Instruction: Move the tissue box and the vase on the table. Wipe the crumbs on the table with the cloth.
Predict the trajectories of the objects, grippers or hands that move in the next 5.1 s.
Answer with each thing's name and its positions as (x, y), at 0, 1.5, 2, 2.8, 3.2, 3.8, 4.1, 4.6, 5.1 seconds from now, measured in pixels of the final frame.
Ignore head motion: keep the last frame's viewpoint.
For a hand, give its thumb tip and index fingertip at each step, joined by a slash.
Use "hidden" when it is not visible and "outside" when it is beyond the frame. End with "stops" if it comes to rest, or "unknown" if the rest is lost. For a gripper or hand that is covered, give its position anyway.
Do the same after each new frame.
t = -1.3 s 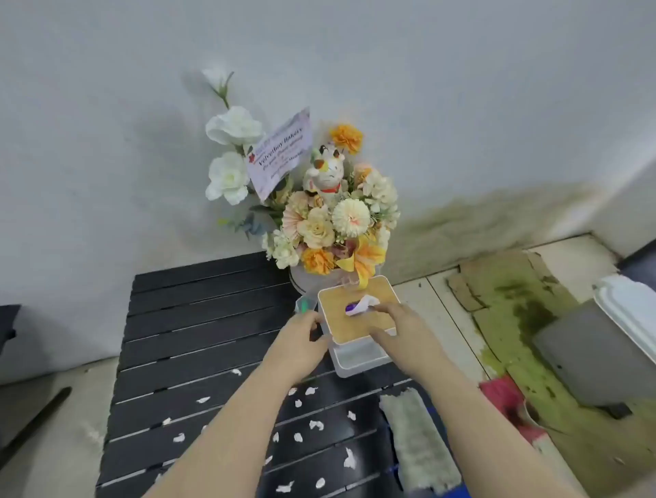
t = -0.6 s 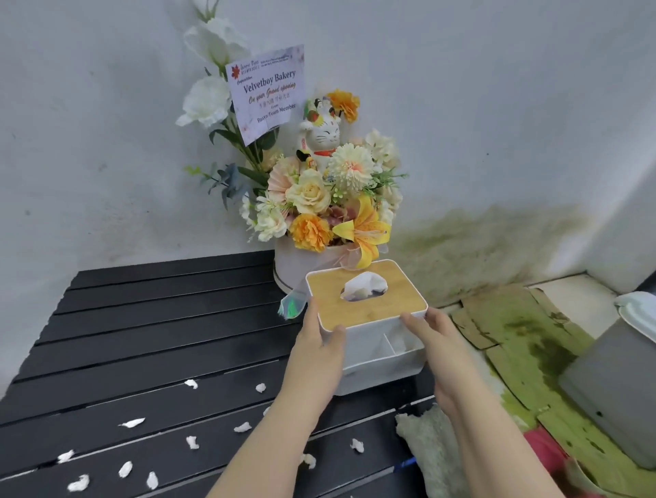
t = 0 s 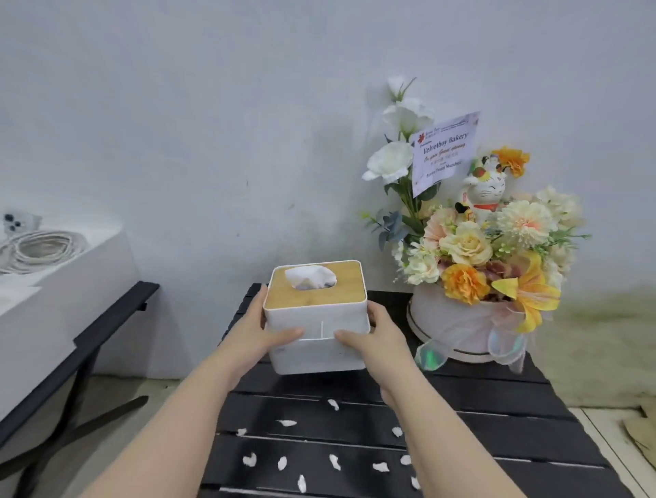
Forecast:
white tissue box with wooden lid: (317, 316) (277, 293) stops
pink vase with flower arrangement: (474, 252) (469, 256) (412, 254) (388, 251) stops
white paper crumbs: (328, 452) (328, 452) (328, 452) (328, 452) (328, 452) (328, 452) (328, 452) (328, 452) outside
left hand: (307, 330)/(293, 284) (442, 290)/(420, 281) (390, 280)/(373, 268) (367, 373)/(370, 358) outside outside outside outside outside
right hand: (338, 332)/(352, 299) (524, 303)/(505, 308) (454, 287)/(432, 295) (470, 378)/(462, 363) outside outside outside outside outside

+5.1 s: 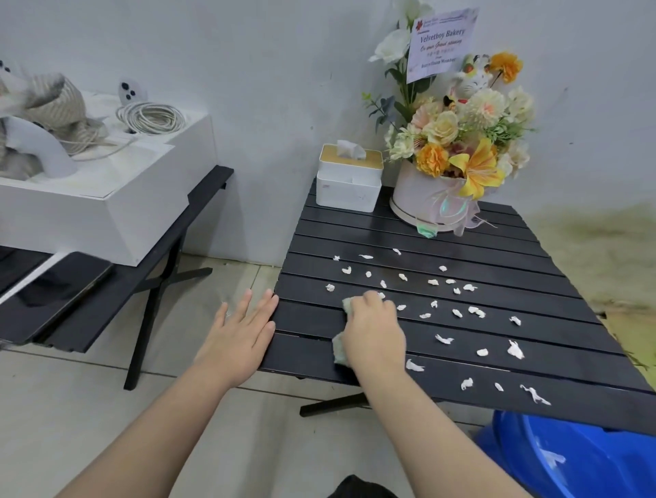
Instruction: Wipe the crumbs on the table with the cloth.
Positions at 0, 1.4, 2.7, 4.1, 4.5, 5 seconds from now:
gray-green cloth: (351, 332) (372, 316) (401, 284) (430, 288) (386, 338) (419, 327)
white paper crumbs: (430, 313) (441, 317) (469, 314) (445, 348) (465, 330) (480, 331)
left hand: (267, 326)/(274, 290) (305, 304)/(304, 277) (307, 272)/(308, 251) (353, 290)/(347, 270) (343, 320)/(337, 293) (339, 320)/(338, 292)
right hand: (351, 329)/(345, 309) (372, 350)/(364, 318) (407, 282)/(398, 268) (426, 263)/(427, 253) (355, 362)/(360, 341) (401, 349)/(390, 311)

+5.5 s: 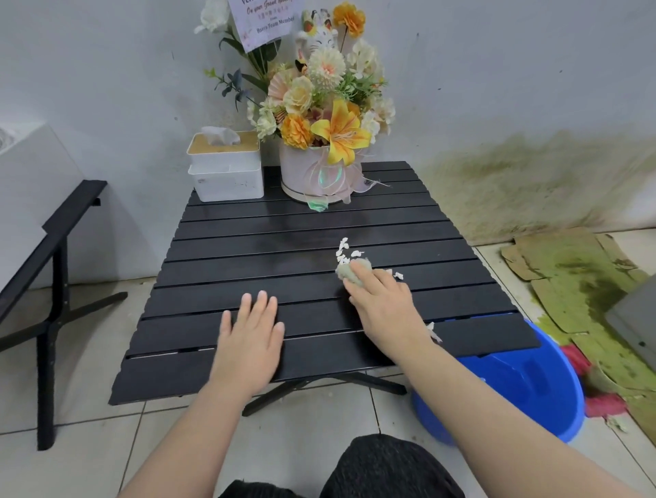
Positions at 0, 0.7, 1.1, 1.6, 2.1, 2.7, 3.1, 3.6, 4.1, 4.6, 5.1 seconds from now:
gray-green cloth: (361, 281) (355, 303) (374, 261) (379, 260) (381, 259) (383, 241) (339, 252) (386, 274) (425, 282) (455, 288) (466, 290)
white paper crumbs: (359, 262) (385, 277) (356, 265) (422, 298) (423, 294) (423, 294) (422, 284) (427, 283) (426, 264) (423, 268) (422, 269)
left hand: (278, 319)/(272, 289) (283, 322)/(279, 291) (276, 268)/(276, 247) (278, 275)/(274, 251) (279, 266)/(276, 246) (283, 264)/(280, 242) (283, 265)/(281, 242) (305, 280)/(299, 266) (347, 304)/(337, 277) (346, 302)/(337, 278) (370, 284)/(365, 259)
right hand: (356, 303)/(347, 285) (357, 322)/(339, 308) (373, 284)/(363, 265) (368, 286)/(368, 262) (372, 292)/(371, 266) (380, 250)/(379, 234) (327, 243)/(326, 229) (370, 300)/(372, 269) (417, 301)/(412, 279) (448, 309)/(444, 284) (463, 305)/(456, 287)

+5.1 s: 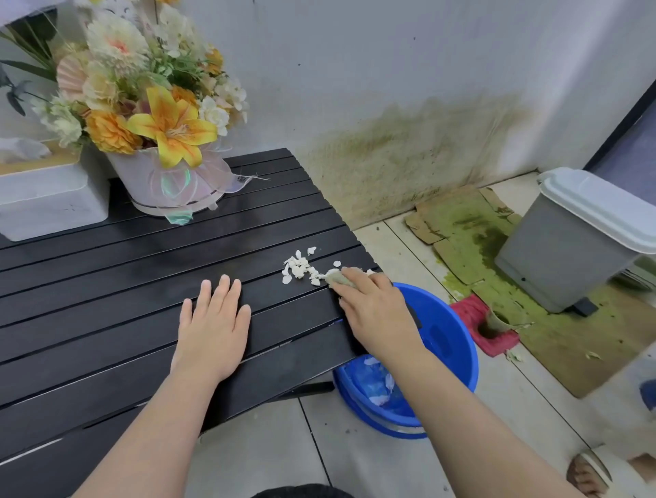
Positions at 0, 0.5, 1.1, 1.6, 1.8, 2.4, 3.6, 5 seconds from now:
gray-green cloth: (346, 284) (343, 293) (395, 274) (266, 283) (302, 268) (345, 245) (381, 264) (349, 278)
white paper crumbs: (304, 269) (320, 270) (312, 269) (312, 269) (333, 269) (393, 283) hidden hidden
left hand: (241, 304)/(233, 275) (239, 306)/(232, 276) (242, 305)/(234, 275) (205, 290)/(201, 261) (205, 290)/(201, 262) (260, 302)/(251, 278) (268, 300)/(257, 270) (218, 336)/(217, 298)
right hand: (346, 302)/(336, 284) (343, 325)/(333, 298) (389, 267)/(381, 253) (228, 304)/(232, 285) (275, 263)/(273, 239) (328, 259)/(329, 241) (364, 260)/(362, 245) (331, 282)/(334, 255)

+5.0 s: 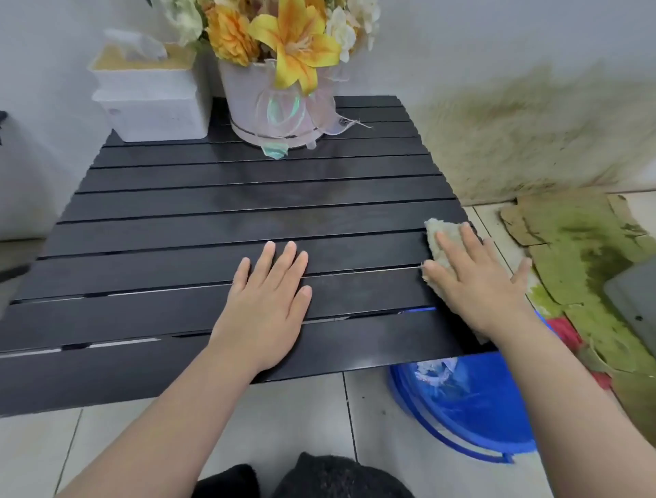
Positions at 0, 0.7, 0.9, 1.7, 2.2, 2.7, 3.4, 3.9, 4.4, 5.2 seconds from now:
gray-green cloth: (453, 262) (222, 320) (316, 248) (150, 324) (192, 224) (297, 189) (300, 186) (287, 196) (359, 193) (425, 241)
left hand: (302, 288)/(303, 246) (91, 323)/(111, 272) (87, 326)/(111, 273) (26, 300)/(60, 254) (72, 231)/(73, 202) (105, 220)/(105, 193) (214, 211)/(211, 184) (234, 211)/(232, 183) (315, 225)/(307, 198) (316, 240)/(311, 213)
right hand: (431, 261)/(439, 231) (191, 374)/(187, 333) (281, 256)/(295, 231) (134, 323)/(84, 313) (145, 217)/(129, 193) (271, 182)/(280, 163) (269, 194)/(272, 162) (272, 208)/(266, 183) (348, 204)/(343, 186) (409, 250)/(407, 233)

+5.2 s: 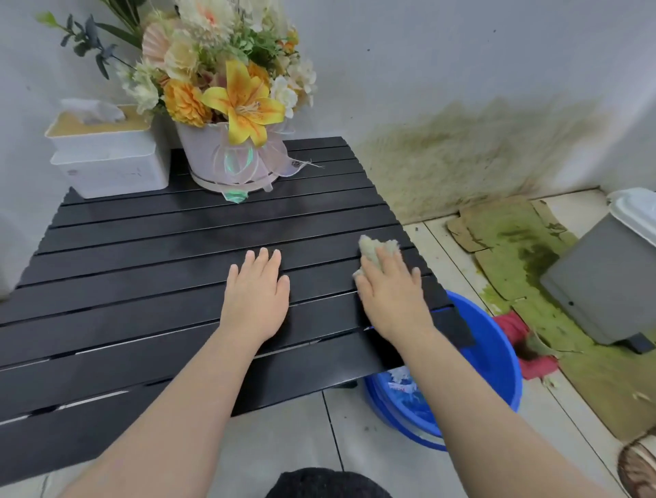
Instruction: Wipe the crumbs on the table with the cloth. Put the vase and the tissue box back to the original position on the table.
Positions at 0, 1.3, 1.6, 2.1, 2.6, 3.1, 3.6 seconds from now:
white tissue box with wooden lid: (111, 152) (111, 152) (111, 152) (111, 152) (111, 152) (111, 151) (130, 171)
pink vase with flower arrangement: (215, 87) (215, 87) (213, 83) (280, 80) (301, 80) stops
gray-green cloth: (378, 261) (412, 275) (412, 275) (412, 275) (412, 275) hidden hidden
left hand: (281, 273)/(274, 248) (227, 188)/(213, 165) (192, 119)/(176, 115) (265, 110)/(264, 113) (231, 159)/(232, 150) (28, 131)/(17, 137) (37, 133)/(85, 143)
right hand: (363, 272)/(361, 257) (286, 178)/(296, 156) (263, 116)/(275, 108) (330, 111)/(322, 114) (319, 161)/(324, 162) (140, 114)/(141, 126) (160, 124)/(158, 136)

